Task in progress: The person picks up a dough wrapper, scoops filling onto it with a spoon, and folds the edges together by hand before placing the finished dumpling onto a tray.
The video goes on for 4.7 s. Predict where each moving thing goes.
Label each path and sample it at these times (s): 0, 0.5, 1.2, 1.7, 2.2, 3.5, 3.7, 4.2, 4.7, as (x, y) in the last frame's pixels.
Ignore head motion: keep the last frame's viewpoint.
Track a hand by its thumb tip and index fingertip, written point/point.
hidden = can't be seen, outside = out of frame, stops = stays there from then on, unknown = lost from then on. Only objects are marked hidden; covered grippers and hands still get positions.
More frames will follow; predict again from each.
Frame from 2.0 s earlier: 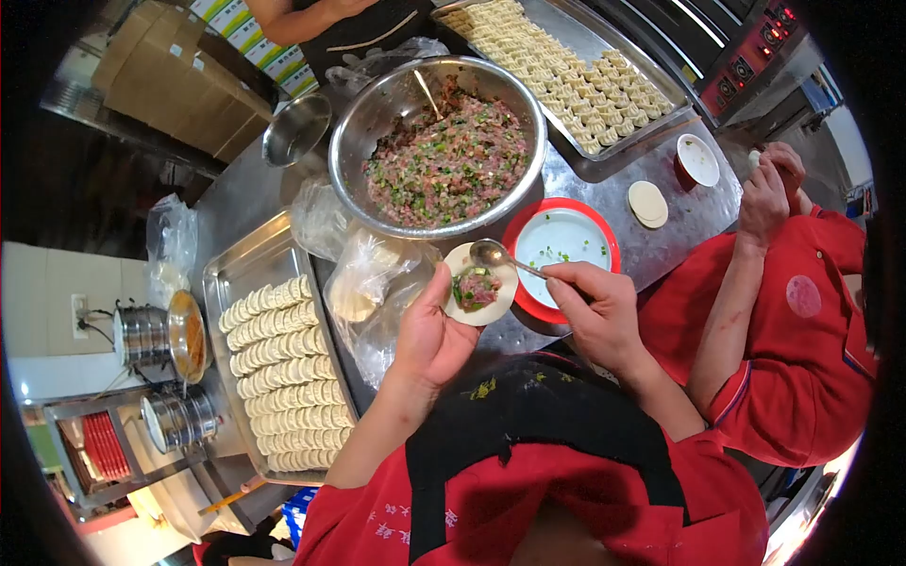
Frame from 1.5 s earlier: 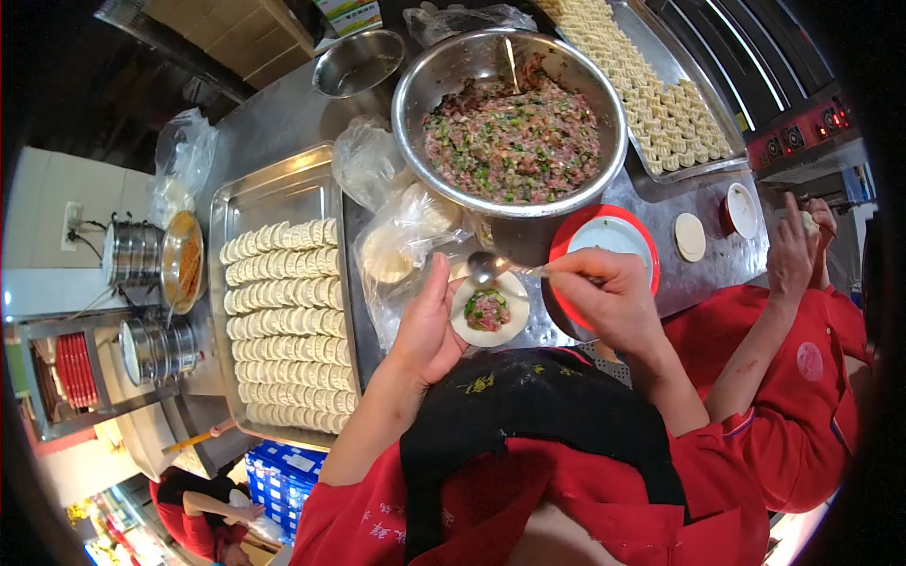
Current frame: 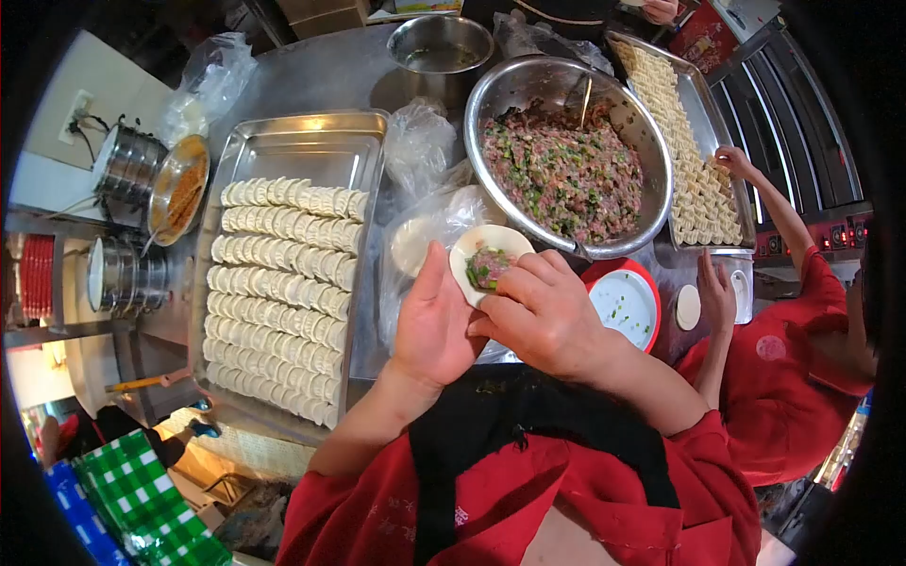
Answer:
dumpling wrapper with filling: (490, 265) (493, 342) (526, 383) (540, 357) (540, 357) (542, 371) (537, 364) (530, 367) (538, 378)
left hand: (428, 241)/(498, 230) (463, 304)/(489, 288) (519, 397)/(527, 363) (543, 380)/(557, 351) (533, 369)/(544, 350) (534, 384)/(543, 371) (520, 376)/(530, 361) (514, 379)/(523, 365) (522, 387)/(530, 375)
right hand: (487, 327)/(503, 314) (526, 377)/(537, 370) (578, 366)/(582, 347) (557, 378)/(560, 353) (549, 373)/(557, 354) (552, 383)/(557, 366) (543, 377)/(548, 358) (537, 377)/(548, 362) (541, 386)/(551, 371)

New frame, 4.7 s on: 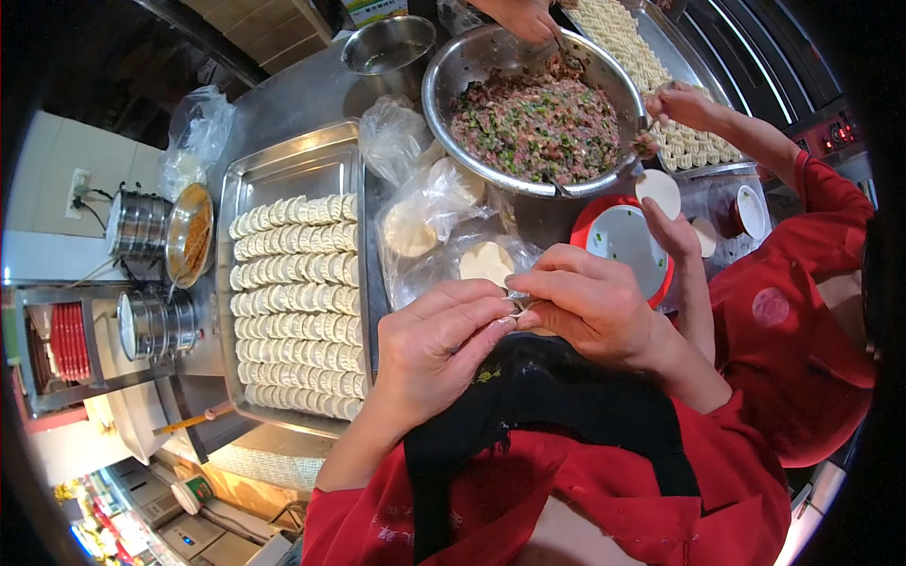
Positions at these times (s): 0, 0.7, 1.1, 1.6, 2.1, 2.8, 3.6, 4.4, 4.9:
dumpling wrapper with filling: (517, 308) (527, 327) (527, 326) (517, 333) (504, 347) (491, 364) (431, 332) (423, 278) (343, 168)
left hand: (505, 322)/(506, 305) (502, 332)/(503, 316) (502, 327)/(506, 312) (474, 332)/(488, 310) (473, 340)/(485, 309) (486, 372)/(482, 298) (459, 339)/(432, 301) (424, 290)/(426, 268) (346, 170)/(342, 158)
right hand: (525, 318)/(528, 297) (527, 332)/(531, 312) (524, 324)/(524, 305) (513, 325)/(511, 302) (502, 334)/(510, 319) (489, 354)/(483, 332) (454, 345)/(445, 326) (418, 281)/(413, 269) (494, 279)/(498, 270)

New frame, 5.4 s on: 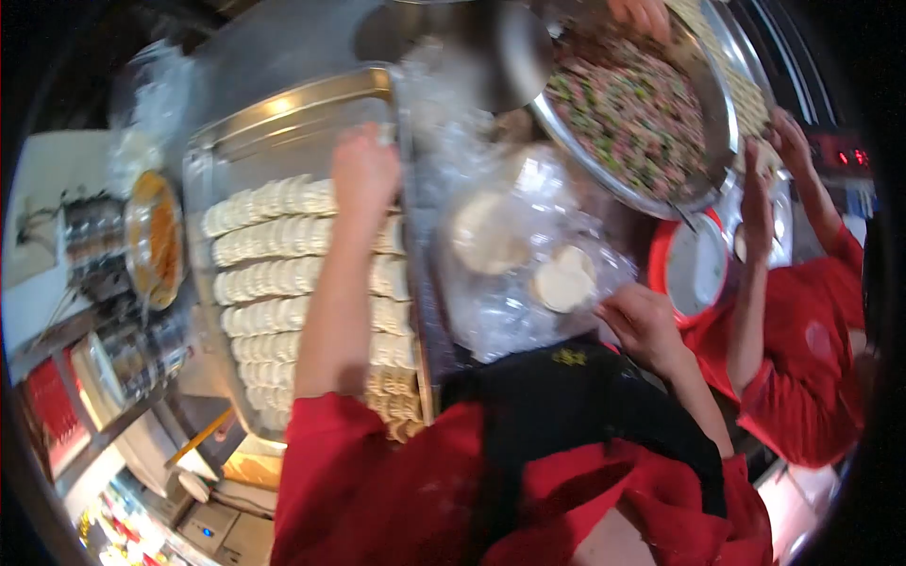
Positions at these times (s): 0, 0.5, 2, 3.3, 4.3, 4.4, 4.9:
metal spoon: (685, 219) (685, 219) (679, 161) (686, 287) (722, 323) (731, 318) (719, 237)
dumpling wrapper with filling: hidden (559, 279) (616, 261) (630, 270) (670, 317) (662, 315) (628, 307)
left hand: (387, 144)/(373, 132) (410, 171)/(383, 134) (604, 231)/(619, 228) (602, 244)/(633, 239) (655, 294)/(679, 283) (646, 294)/(668, 281) (596, 258)/(634, 271)
right hand: (601, 312)/(607, 308) (563, 304)/(572, 285) (703, 190)/(706, 192) (692, 338)/(709, 317) (735, 355)/(735, 343) (741, 353)/(741, 340) (739, 275)/(738, 256)

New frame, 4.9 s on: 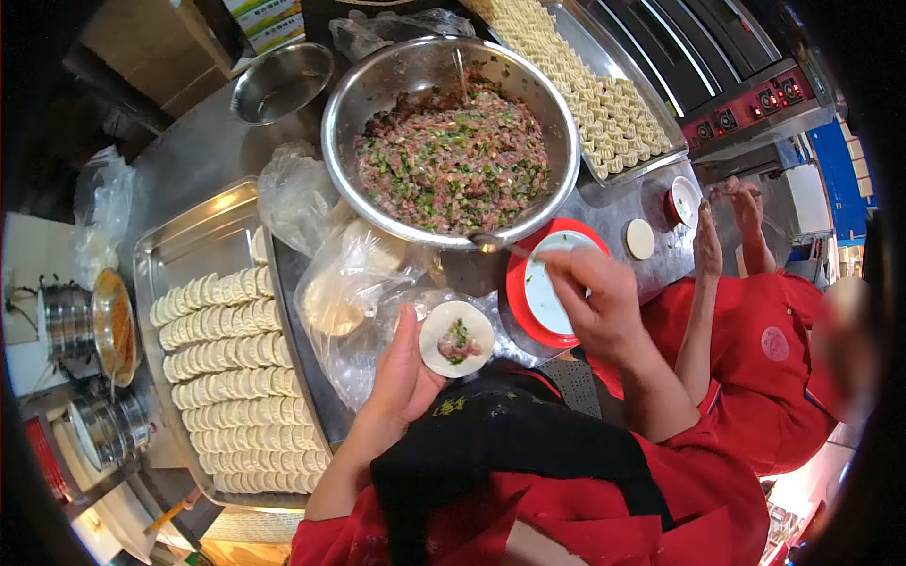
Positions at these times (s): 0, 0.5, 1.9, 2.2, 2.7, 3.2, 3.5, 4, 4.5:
metal spoon: (507, 248) (498, 220) (580, 306) (563, 310) (473, 306) (460, 199) (470, 241) stops
dumpling wrapper with filling: (456, 340) (468, 296) (495, 328) (503, 341) (466, 356) (397, 312) (380, 289) (393, 377) (412, 441)
left hand: (404, 303)/(461, 306) (427, 267)/(468, 269) (458, 304)/(496, 297) (451, 298)/(510, 308) (398, 304)/(479, 317) (346, 293)/(398, 278) (324, 276)/(382, 250) (393, 393)/(389, 334) (412, 462)/(405, 425)
right hand: (554, 276)/(543, 258) (532, 224)/(523, 222) (594, 329)/(594, 317) (603, 334)/(596, 327) (521, 317)/(512, 310) (480, 225)/(478, 219) (434, 333)/(421, 318) (428, 406)/(427, 396) (454, 454)/(451, 412)

